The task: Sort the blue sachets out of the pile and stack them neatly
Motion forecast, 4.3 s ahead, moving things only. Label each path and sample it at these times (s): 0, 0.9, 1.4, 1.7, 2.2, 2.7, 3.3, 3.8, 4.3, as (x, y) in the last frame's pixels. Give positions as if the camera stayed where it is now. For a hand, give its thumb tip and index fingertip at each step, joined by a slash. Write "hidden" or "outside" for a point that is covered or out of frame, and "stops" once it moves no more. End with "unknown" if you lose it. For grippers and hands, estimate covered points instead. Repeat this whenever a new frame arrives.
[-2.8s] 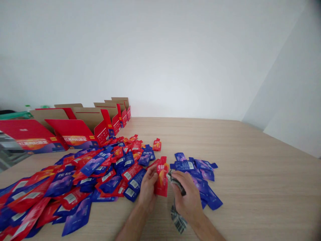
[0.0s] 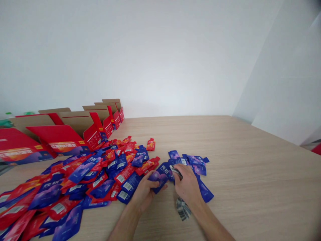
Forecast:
grey plaid cloth: (182, 208) (172, 211) (154, 186) (171, 215) (174, 222) (176, 222) (178, 231) (185, 205) (184, 207)
blue sachet: (160, 177) (159, 180) (161, 172) (158, 180) (155, 174) (159, 180) (150, 170) (139, 169) (139, 169)
blue sachet: hidden hidden hidden hidden hidden hidden (172, 176) (173, 175) (166, 181)
left hand: (160, 185)/(159, 172) (154, 174)/(159, 170) (153, 171)/(157, 171) (159, 182)/(159, 169) (150, 169)/(158, 167) (151, 170)/(160, 168) (149, 170)/(151, 164) (173, 176)/(173, 169) (167, 185)/(167, 178)
right hand: (176, 172)/(173, 168) (166, 179)/(161, 173) (159, 191)/(150, 184) (166, 182)/(160, 175) (160, 192)/(152, 187) (160, 188)/(153, 186) (159, 195)/(152, 195) (180, 170)/(176, 167) (179, 173)/(175, 171)

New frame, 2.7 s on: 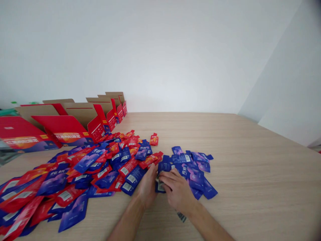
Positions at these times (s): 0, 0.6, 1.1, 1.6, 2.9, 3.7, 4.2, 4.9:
grey plaid cloth: (181, 216) (184, 225) (190, 200) (188, 201) (175, 211) (176, 215) (182, 224) (190, 201)
blue sachet: (163, 174) (154, 164) (144, 162) (144, 162) (144, 162) (144, 162) (144, 162) hidden
blue sachet: hidden (178, 171) (178, 170) (171, 175) (160, 166) (162, 171) (156, 168) (142, 163)
left hand: (156, 164)/(165, 162) (154, 164)/(155, 159) (178, 171)/(178, 164) (171, 179)/(172, 172) (156, 166)/(155, 157) (158, 165)/(163, 162) (154, 163)/(155, 157) (182, 161)/(182, 160)
right hand: (165, 182)/(158, 180) (164, 189)/(157, 189) (185, 166)/(181, 162) (183, 168)/(180, 166) (168, 179)/(163, 173) (167, 180)/(160, 175) (164, 189)/(156, 186) (186, 167)/(182, 166)

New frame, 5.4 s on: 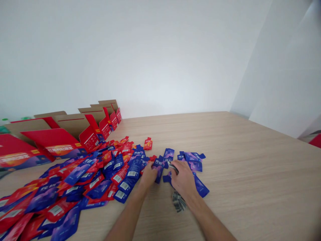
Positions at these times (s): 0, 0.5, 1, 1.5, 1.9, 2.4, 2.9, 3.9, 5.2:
grey plaid cloth: (178, 201) (167, 208) (168, 200) (165, 207) (162, 210) (168, 199) (170, 214) (180, 204) (169, 203)
blue sachet: (158, 169) (153, 175) (157, 181) (151, 173) (152, 173) (156, 177) (141, 162) hidden hidden
blue sachet: (169, 156) (169, 156) (169, 156) (169, 156) (169, 156) (169, 156) (169, 156) (162, 156) (158, 176)
left hand: (160, 171)/(159, 165) (151, 168)/(156, 166) (154, 169)/(162, 168) (150, 176)/(148, 163) (150, 170)/(153, 166) (153, 170)/(158, 165) (146, 164)/(146, 157) (165, 153)/(163, 154) (154, 169)/(156, 162)
right hand: (173, 168)/(169, 164) (159, 179)/(153, 173) (164, 171)/(160, 165) (162, 177)/(158, 171) (157, 182)/(151, 175) (166, 170)/(162, 164) (159, 183)/(152, 180) (174, 172)/(169, 170) (163, 175)/(157, 169)

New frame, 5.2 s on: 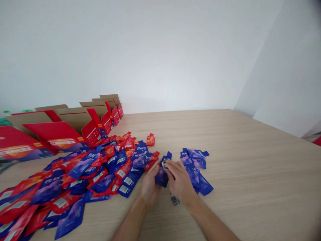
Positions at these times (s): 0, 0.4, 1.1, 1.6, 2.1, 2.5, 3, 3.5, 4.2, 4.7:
grey plaid cloth: (175, 199) (172, 199) (170, 208) (174, 209) (174, 213) (175, 214) (186, 204) (185, 201) (183, 206) (175, 216)
blue sachet: (163, 172) (159, 167) (158, 166) (161, 169) hidden hidden hidden hidden hidden hidden
blue sachet: hidden hidden (185, 172) (185, 172) (185, 172) (185, 172) (176, 172) (172, 171) (162, 174) (156, 167)
left hand: (159, 166)/(160, 159) (155, 163)/(153, 155) (153, 162)/(161, 160) (157, 165)/(162, 165) unknown
right hand: (168, 171)/(162, 165) (170, 170)/(167, 165) (162, 180)/(155, 175) (164, 178)/(157, 173) (163, 178)/(157, 174) (164, 178)/(159, 176) (180, 168)/(177, 166) (180, 168)/(176, 165) (174, 171)/(170, 169) (158, 186)/(151, 186)

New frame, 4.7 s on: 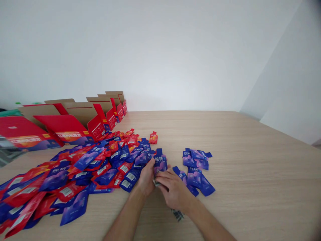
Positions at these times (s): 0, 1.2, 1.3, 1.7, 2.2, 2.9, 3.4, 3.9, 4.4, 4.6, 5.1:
grey plaid cloth: (178, 214) (176, 207) (175, 202) (169, 204) (172, 210) (174, 197) (175, 212) (181, 204) (186, 203) stops
blue sachet: (160, 165) (162, 169) (162, 168) (164, 168) (163, 162) (165, 173) (164, 164) (163, 156) (163, 150) stops
blue sachet: (187, 183) (187, 183) (187, 183) (187, 183) (187, 183) (187, 183) (187, 183) (181, 178) (177, 174) (176, 172) (173, 175)
left hand: (156, 158)/(163, 160) (162, 169)/(162, 166) (162, 169)/(161, 162) (164, 165)/(161, 159) (159, 161)/(161, 156) (160, 161)/(167, 160) unknown
right hand: (161, 184)/(154, 182) (170, 172)/(164, 168) (173, 168)/(169, 164) (168, 172)/(165, 166) (164, 179)/(156, 175) (172, 168)/(167, 162) (167, 177)/(160, 172) (176, 170)/(171, 167) (181, 169)/(177, 169) stops

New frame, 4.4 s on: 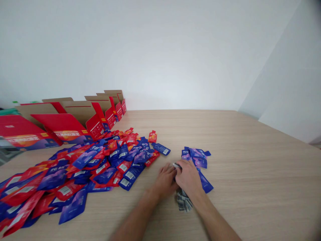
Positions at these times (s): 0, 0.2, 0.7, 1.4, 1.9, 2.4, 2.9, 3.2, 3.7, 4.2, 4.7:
grey plaid cloth: (184, 200) (182, 200) (182, 200) (170, 199) (172, 206) (172, 202) (178, 214) (175, 199) (166, 198) (174, 206) (174, 210)
blue sachet: (176, 172) (174, 170) (171, 173) (161, 176) (159, 170) (158, 168) (156, 166) (156, 167) (161, 168) (163, 169) (159, 166)
left hand: (178, 181)/(184, 171) (174, 182)/(181, 174) (173, 173)/(168, 171) (159, 159)/(160, 160) (156, 158)/(158, 155) unknown
right hand: (180, 167)/(175, 167) (179, 168)/(175, 167) (179, 168)/(174, 166) (172, 168)/(168, 165) (163, 175)/(158, 171) (165, 171)/(159, 167) (160, 185)/(154, 188) (171, 169)/(166, 165) (164, 172)/(160, 167) (165, 174)/(159, 173) (163, 179)/(156, 179)

